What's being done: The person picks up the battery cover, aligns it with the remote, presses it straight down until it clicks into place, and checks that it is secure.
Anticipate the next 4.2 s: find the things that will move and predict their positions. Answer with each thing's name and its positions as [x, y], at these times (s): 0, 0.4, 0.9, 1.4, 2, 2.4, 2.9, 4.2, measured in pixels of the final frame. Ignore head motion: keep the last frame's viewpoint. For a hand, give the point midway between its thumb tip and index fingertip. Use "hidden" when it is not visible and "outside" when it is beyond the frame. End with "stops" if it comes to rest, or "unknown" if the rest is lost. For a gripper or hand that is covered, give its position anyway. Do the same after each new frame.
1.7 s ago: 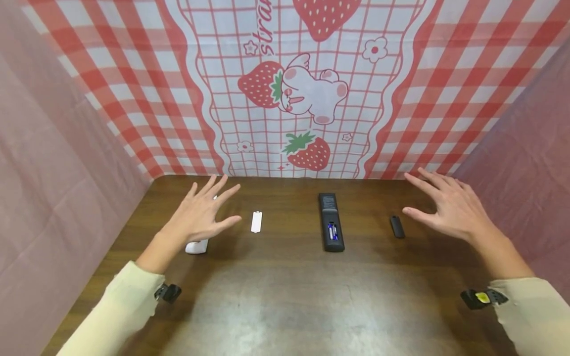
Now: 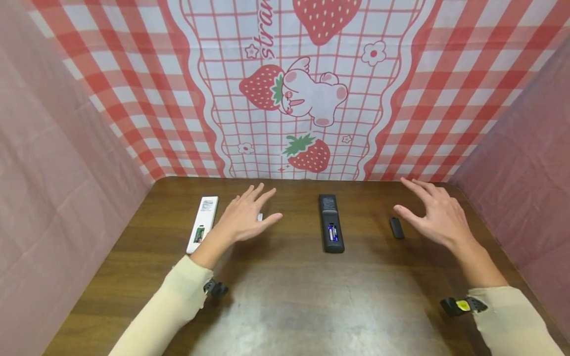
left hand: [284, 201] [287, 201] [296, 202] unknown
right hand: [402, 194] [397, 195] [390, 202] stops

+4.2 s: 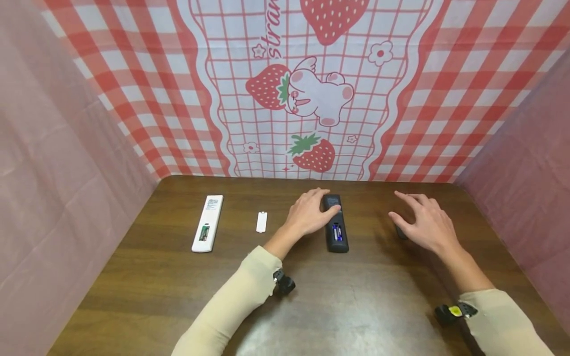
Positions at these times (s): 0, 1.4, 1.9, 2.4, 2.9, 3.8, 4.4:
left hand: [339, 197] [342, 196] [337, 198] [337, 206] stops
right hand: [396, 204] [402, 207] [404, 207] [406, 211] [408, 214] [404, 222] [405, 223]

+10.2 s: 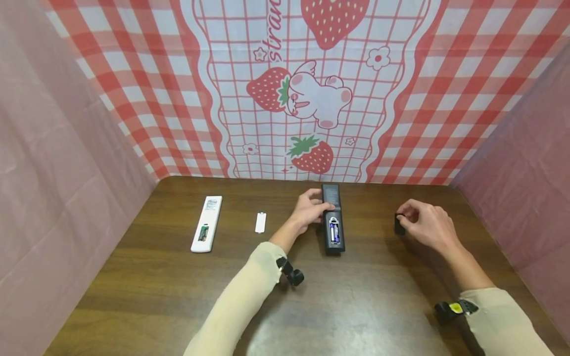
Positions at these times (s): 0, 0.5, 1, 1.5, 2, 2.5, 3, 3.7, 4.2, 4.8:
black remote control: [333, 218] [332, 213] [332, 210] [330, 211] [325, 209] [321, 208] [314, 209] [305, 207] [298, 206] [294, 207]
black battery cover: [400, 224] [400, 221] [397, 218] [394, 215] [387, 213] [384, 211] [377, 210] [365, 208] [360, 208] [354, 208]
left hand: [334, 199] [333, 195] [333, 192] [332, 192] [327, 191] [323, 189] [317, 190] [308, 189] [301, 187] [298, 188]
right hand: [402, 216] [403, 212] [403, 208] [400, 206] [395, 203] [392, 201] [384, 200] [373, 197] [367, 197] [362, 198]

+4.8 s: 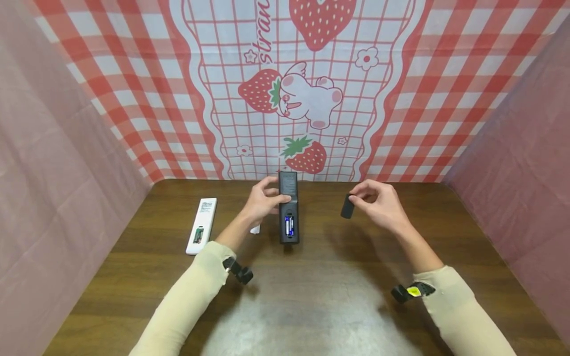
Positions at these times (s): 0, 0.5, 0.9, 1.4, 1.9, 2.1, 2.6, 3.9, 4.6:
black battery cover: [347, 207] [342, 204] [339, 206] [332, 209] [328, 208] [326, 208] [320, 209] [307, 210] [302, 216]
right hand: [355, 196] [350, 194] [345, 195] [340, 198] [334, 197] [333, 198] [326, 198] [314, 199] [311, 205]

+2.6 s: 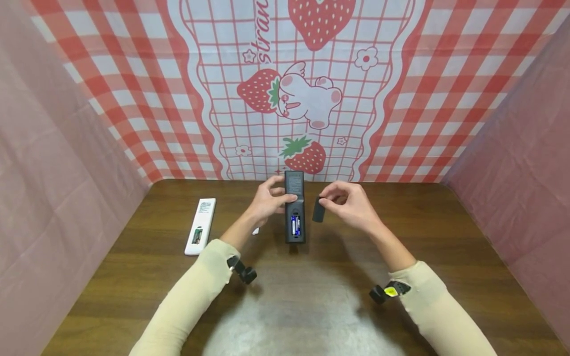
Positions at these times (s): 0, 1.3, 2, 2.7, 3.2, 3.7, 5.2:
black battery cover: [319, 210] [306, 211] [301, 217] [298, 219] [297, 223] stops
right hand: [325, 199] [313, 200] [310, 205] [308, 209] [306, 211] [304, 214] [312, 196]

